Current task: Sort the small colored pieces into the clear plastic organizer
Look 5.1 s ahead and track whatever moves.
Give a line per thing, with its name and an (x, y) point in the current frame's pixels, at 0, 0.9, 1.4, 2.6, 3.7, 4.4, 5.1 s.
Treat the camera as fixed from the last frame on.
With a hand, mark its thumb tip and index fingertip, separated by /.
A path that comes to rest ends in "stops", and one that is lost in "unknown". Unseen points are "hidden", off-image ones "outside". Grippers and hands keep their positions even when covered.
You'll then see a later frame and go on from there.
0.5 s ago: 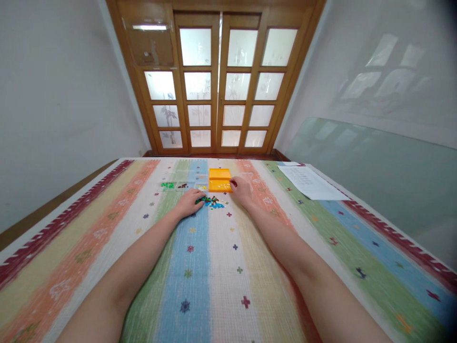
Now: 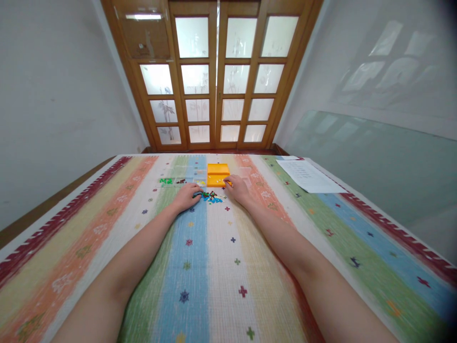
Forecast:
small green piece: hidden hidden (203, 194) (158, 177) hidden hidden hidden
small blue piece: hidden hidden hidden hidden (220, 197) (223, 185) (236, 178)
left hand: (201, 196)/(204, 194) (203, 198)/(206, 196) (203, 198)/(206, 197) (161, 179)/(160, 176) (197, 193)/(199, 195) stops
right hand: (227, 183)/(224, 182) (224, 187)/(221, 186) (224, 187)/(221, 187) (224, 187)/(221, 188) (222, 198)/(222, 197) (225, 186)/(225, 186) (238, 178)/(235, 179)

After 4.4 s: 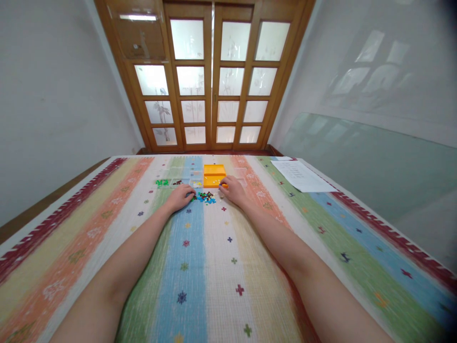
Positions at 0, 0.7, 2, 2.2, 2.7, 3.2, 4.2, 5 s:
small blue piece: (220, 186) (232, 178) hidden hidden hidden hidden hidden hidden
small blue piece: hidden hidden (219, 191) (224, 182) (228, 178) hidden hidden hidden
small white piece: hidden hidden hidden hidden hidden hidden (218, 199) (218, 177)
right hand: (222, 187)/(221, 186) (234, 178)/(232, 180) (221, 192)/(221, 193) (225, 183)/(224, 184) (229, 180)/(227, 180) (220, 191)/(222, 193) (223, 201)/(222, 201) (219, 180)/(217, 181)

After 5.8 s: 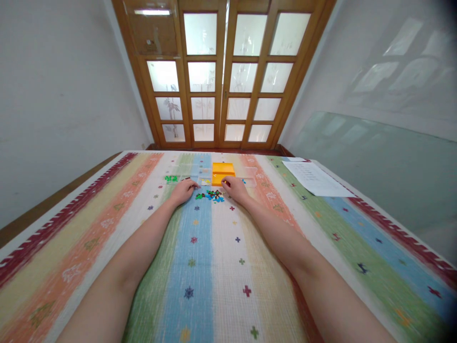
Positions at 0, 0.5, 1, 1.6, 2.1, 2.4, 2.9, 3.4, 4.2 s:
small green piece: hidden (197, 194) (198, 188) (173, 174) (174, 175) hidden hidden hidden hidden
small green piece: hidden hidden hidden hidden hidden hidden (198, 195) (191, 184) (173, 173)
left hand: (194, 188)/(199, 188) (198, 195)/(198, 195) (198, 190)/(199, 190) (175, 176)/(175, 174) (176, 178)/(176, 175) (189, 185)/(191, 184) (195, 200)/(198, 199) (193, 186)/(193, 186) (174, 174)/(173, 172)

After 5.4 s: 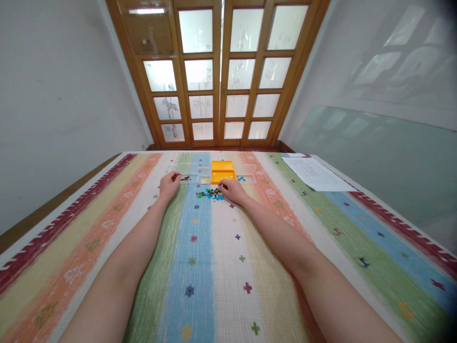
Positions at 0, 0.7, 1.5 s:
small dark brown piece: hidden (196, 192) (189, 179)
left hand: (179, 177)/(181, 176) (196, 193)/(197, 194) (190, 181)/(191, 181)

